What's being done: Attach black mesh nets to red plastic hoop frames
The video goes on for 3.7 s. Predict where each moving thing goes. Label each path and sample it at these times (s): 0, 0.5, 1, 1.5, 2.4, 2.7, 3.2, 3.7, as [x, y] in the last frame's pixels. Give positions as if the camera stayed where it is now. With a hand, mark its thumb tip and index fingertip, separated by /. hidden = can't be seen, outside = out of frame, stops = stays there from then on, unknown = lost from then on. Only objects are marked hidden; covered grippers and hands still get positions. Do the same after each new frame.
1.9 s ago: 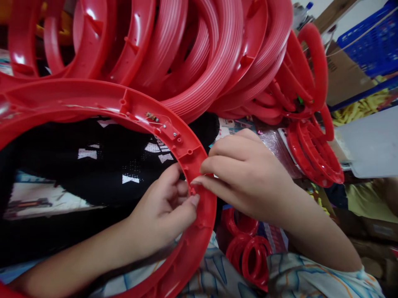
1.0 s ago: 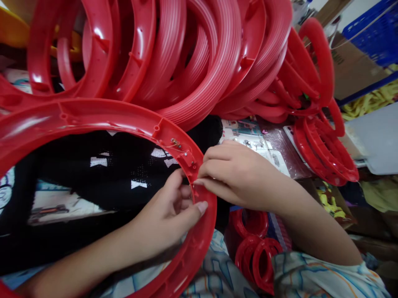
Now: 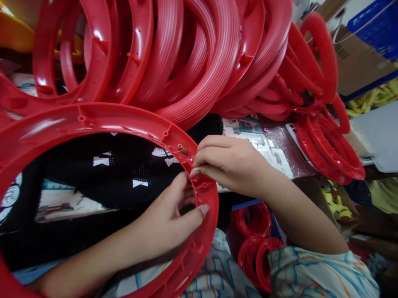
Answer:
red plastic hoop frame: [98, 211] [97, 211] [90, 214] [90, 221] [90, 220] [129, 201] [147, 204] [142, 220]
left hand: [208, 200]/[206, 179] [201, 183]/[200, 169] [200, 188]/[198, 175] [204, 200]/[198, 182] [207, 199]/[201, 174] [207, 192]/[201, 169] [214, 198]/[209, 168] [194, 223]/[177, 221]
right hand: [196, 163]/[194, 169] [195, 169]/[195, 168] [201, 190]/[204, 190] [188, 193]/[194, 195] [203, 189]/[199, 192] [203, 187]/[198, 186] [228, 190]/[236, 177] [250, 250]/[240, 222]

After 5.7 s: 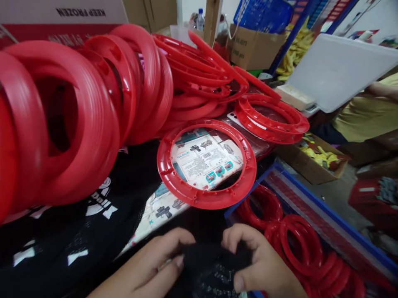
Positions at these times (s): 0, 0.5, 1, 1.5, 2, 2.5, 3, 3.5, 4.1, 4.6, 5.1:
red plastic hoop frame: [206, 163] [206, 163] [206, 163] [214, 164] [195, 202] [178, 218] [171, 216] [168, 211] [169, 211] [171, 213] [168, 218]
black mesh net with white logo: [210, 272] [212, 262] [214, 250] [187, 242] [192, 237] [186, 195] [178, 193] [176, 190] [176, 190] [177, 190] [181, 190]

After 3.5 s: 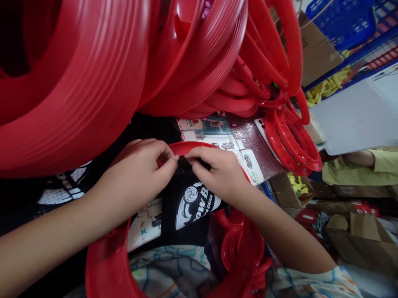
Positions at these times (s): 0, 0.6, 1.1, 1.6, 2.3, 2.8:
red plastic hoop frame: [175, 232] [175, 231] [175, 232] [170, 238] stops
left hand: [176, 156]/[171, 164] [175, 154]/[171, 163] [172, 155]/[170, 158] [178, 164]/[194, 156] [172, 170]/[191, 156] unknown
right hand: [193, 159]/[183, 158] [194, 161]/[182, 155] [195, 159]/[187, 151] [205, 153]/[202, 156] [204, 151]/[204, 157] [207, 154]/[209, 159]

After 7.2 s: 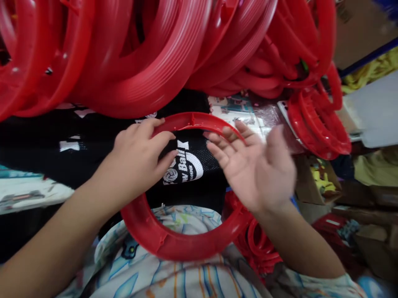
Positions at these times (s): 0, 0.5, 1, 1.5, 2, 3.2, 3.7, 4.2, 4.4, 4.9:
red plastic hoop frame: [190, 186] [186, 186] [193, 167] [195, 174] [193, 177] [195, 172] [194, 169] [194, 169] [194, 168] [198, 164]
black mesh net with white logo: [185, 167] [186, 163] [186, 159] [191, 161] [190, 163] [192, 160] [193, 156] stops
left hand: [174, 150]/[174, 138] [173, 144]/[177, 137] [172, 138]/[173, 125] [174, 141]/[174, 123] [173, 141]/[175, 125] [175, 139]/[174, 122] [179, 143]/[181, 119] [179, 142]/[179, 119] [180, 142]/[182, 115] [184, 136]/[183, 115]
right hand: [264, 122]/[226, 125] [235, 117]/[212, 128] [190, 139]/[190, 140] [186, 132]/[180, 127] [185, 118]/[184, 124] [187, 114]/[188, 117] [196, 107]/[195, 113] [191, 108]/[190, 109] [192, 109]/[192, 112] [189, 106]/[186, 107]

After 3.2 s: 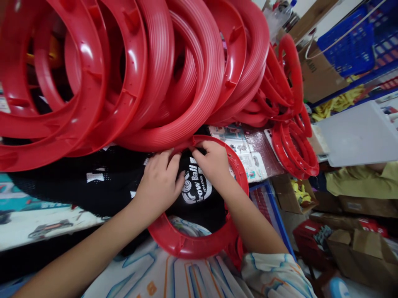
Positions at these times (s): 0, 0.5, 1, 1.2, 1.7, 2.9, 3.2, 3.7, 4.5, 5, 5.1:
red plastic hoop frame: [197, 197] [196, 194] [196, 194] [196, 194] [199, 190] [201, 189] [202, 187] [199, 189] stops
black mesh net with white logo: [195, 186] [195, 182] [196, 182] [196, 182] [197, 182] [200, 180] stops
left hand: [181, 169]/[180, 153] [184, 171]/[186, 151] [183, 171]/[184, 151] [185, 170]/[187, 148] [188, 165]/[187, 147] [189, 167]/[191, 146] [191, 172]/[191, 147] [198, 157]/[197, 138] stops
right hand: [191, 147]/[191, 148] [199, 141]/[196, 144] [194, 141]/[193, 140] [195, 142]/[194, 143] [192, 140]/[189, 139] [204, 137]/[202, 140] [204, 136]/[202, 140] [204, 136]/[203, 141] [206, 135]/[205, 139] stops

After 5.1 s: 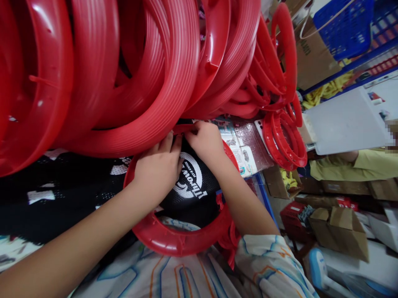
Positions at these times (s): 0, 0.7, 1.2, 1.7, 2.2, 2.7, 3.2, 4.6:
red plastic hoop frame: [182, 190] [181, 190] [181, 192] [182, 192] [183, 195] [183, 193] [182, 193] [200, 191]
left hand: [180, 156]/[180, 134] [181, 158]/[180, 136] [185, 160]/[191, 136] [189, 154]/[190, 133] [191, 157]/[188, 132] [195, 158]/[198, 137] [196, 159]/[200, 136] [193, 144]/[192, 131]
right hand: [188, 130]/[189, 132] [201, 131]/[199, 134] [199, 132]/[198, 134] [199, 133]/[198, 135] [202, 144]/[203, 147] [211, 136]/[208, 140] [209, 136]/[208, 140] [238, 169]/[238, 161]

